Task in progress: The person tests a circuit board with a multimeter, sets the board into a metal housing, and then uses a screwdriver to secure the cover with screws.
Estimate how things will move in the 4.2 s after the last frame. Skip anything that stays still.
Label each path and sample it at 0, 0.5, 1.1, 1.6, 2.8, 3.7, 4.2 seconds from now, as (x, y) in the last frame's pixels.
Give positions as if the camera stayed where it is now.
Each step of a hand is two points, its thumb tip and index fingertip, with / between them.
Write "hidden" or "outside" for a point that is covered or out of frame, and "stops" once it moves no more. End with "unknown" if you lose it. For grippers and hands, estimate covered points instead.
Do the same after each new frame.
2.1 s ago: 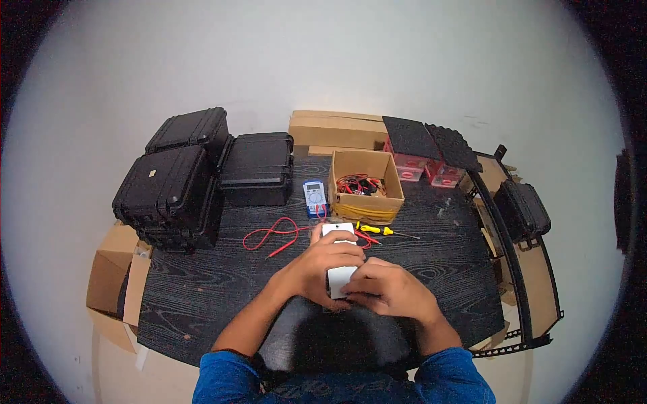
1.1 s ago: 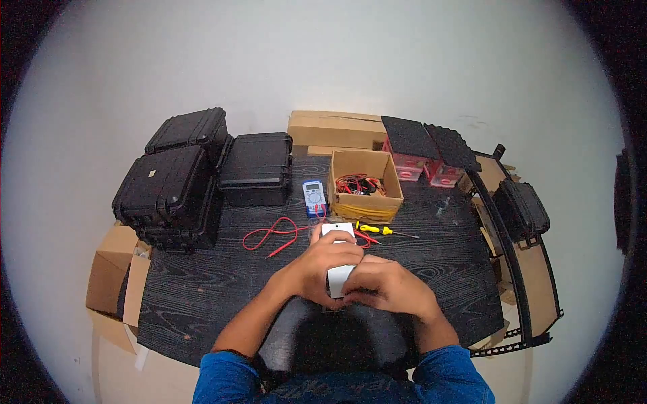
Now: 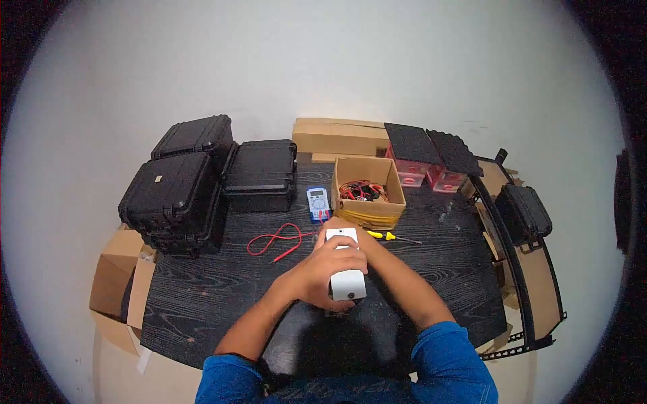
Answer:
small dark screw: hidden hidden hidden (348, 212) (338, 230) stops
right hand: (324, 242)/(327, 243) (319, 240)/(322, 243) (320, 244)/(321, 247) (351, 216)/(349, 210) (342, 232)/(341, 225) (340, 231)/(343, 226) (384, 235)/(383, 232)

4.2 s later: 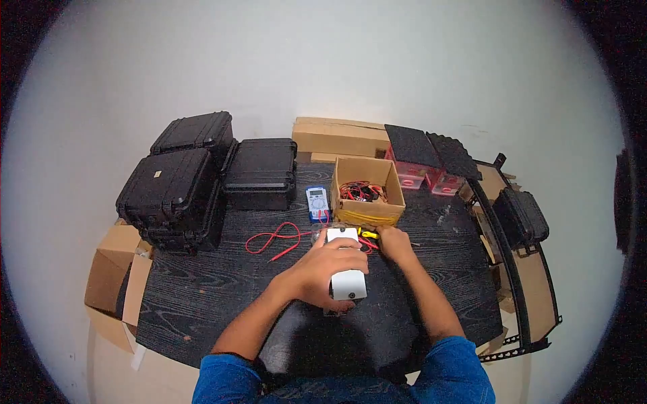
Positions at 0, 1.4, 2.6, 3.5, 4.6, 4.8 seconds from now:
yellow and black screwdriver: (376, 236) (375, 173) (359, 169) (360, 174) (365, 171) (401, 183)
right hand: (382, 236)/(381, 233) (369, 177)/(372, 152) (354, 174)/(351, 162) (350, 183)/(349, 168) (353, 180)/(358, 163) (402, 181)/(385, 168)

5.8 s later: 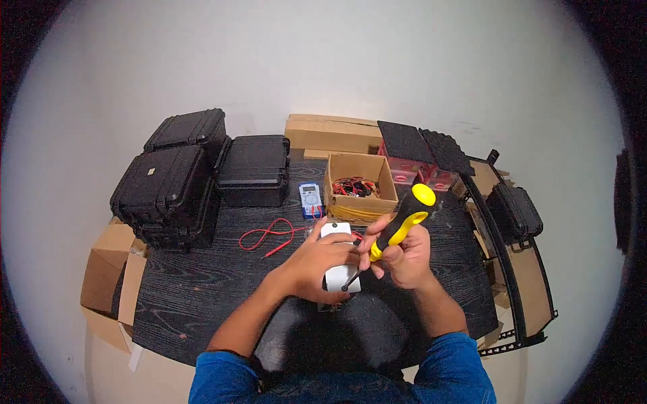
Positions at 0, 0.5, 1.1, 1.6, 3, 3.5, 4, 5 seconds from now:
yellow and black screwdriver: (389, 236) (379, 240) (380, 238) (377, 243) (376, 243) (371, 240) stops
right hand: (389, 250)/(368, 224) (377, 251)/(357, 228) (371, 257)/(359, 230) (360, 270)/(357, 228) (357, 278)/(359, 232) (363, 268)/(351, 230) (360, 268)/(357, 231) (368, 260)/(351, 237)

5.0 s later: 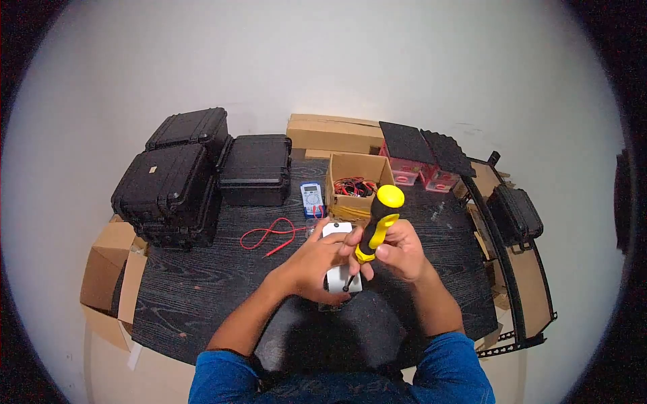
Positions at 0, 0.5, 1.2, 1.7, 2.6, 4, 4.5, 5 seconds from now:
yellow and black screwdriver: (372, 236) (368, 238) (376, 241) (381, 242) (368, 171) (341, 169) (352, 169) (344, 169)
right hand: (370, 259)/(353, 237) (372, 258)/(349, 242) (360, 271)/(360, 236) (366, 275)/(365, 232) (368, 161)/(359, 155) (336, 180)/(347, 164) (345, 176)/(349, 158) (342, 180)/(346, 161)

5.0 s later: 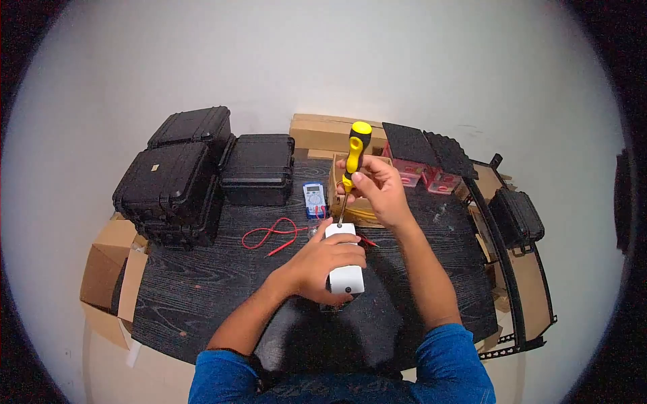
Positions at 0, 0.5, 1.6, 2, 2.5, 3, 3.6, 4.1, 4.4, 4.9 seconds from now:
white metal housing: (344, 260) hidden (344, 259) (353, 259) (377, 265) (339, 282) (337, 284) (335, 284) (337, 277) (334, 258)
yellow and black screwdriver: (353, 169) (352, 170) (376, 229) (376, 235) (381, 236) stops
small dark screw: (348, 290) (348, 290) (348, 290) (359, 289) (406, 283) hidden hidden hidden hidden hidden
right hand: (346, 180)/(349, 162) (343, 184)/(354, 163) (376, 236)/(379, 226) (379, 234)/(381, 224) (389, 234)/(391, 225) (369, 264)/(368, 251) (356, 290)/(353, 258) (337, 313)/(315, 268) (344, 308)/(327, 253) (343, 308)/(346, 229)

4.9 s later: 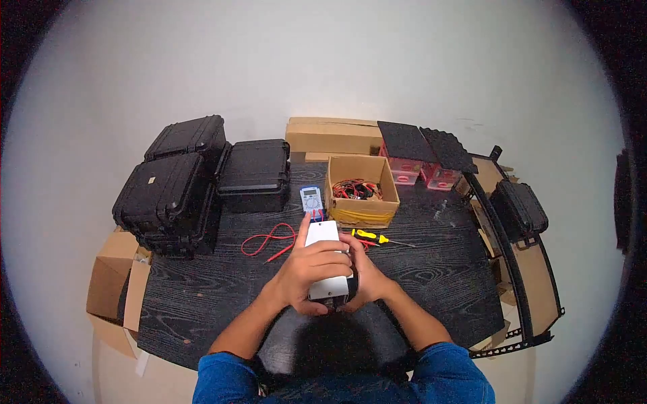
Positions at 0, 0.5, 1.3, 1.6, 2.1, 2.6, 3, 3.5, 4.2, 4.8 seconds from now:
small dark screw: hidden hidden hidden hidden hidden (358, 231) (337, 293) hidden hidden (339, 294)
left hand: (333, 320)/(351, 272) (332, 314)/(352, 277) (335, 308)/(351, 279) (337, 308)/(353, 278) (338, 306)/(351, 278) (331, 311)/(353, 277) (336, 311)/(352, 278) (335, 312)/(356, 276) (339, 309)/(351, 278) (341, 299)/(352, 280)
right hand: (340, 312)/(340, 233) (340, 310)/(342, 230) (311, 240)/(313, 238) (310, 240)/(311, 240) (313, 237)/(314, 238) (363, 233)/(358, 227) (352, 300)/(345, 292) (344, 302)/(336, 292) (338, 303)/(337, 289) (379, 234)/(383, 226)

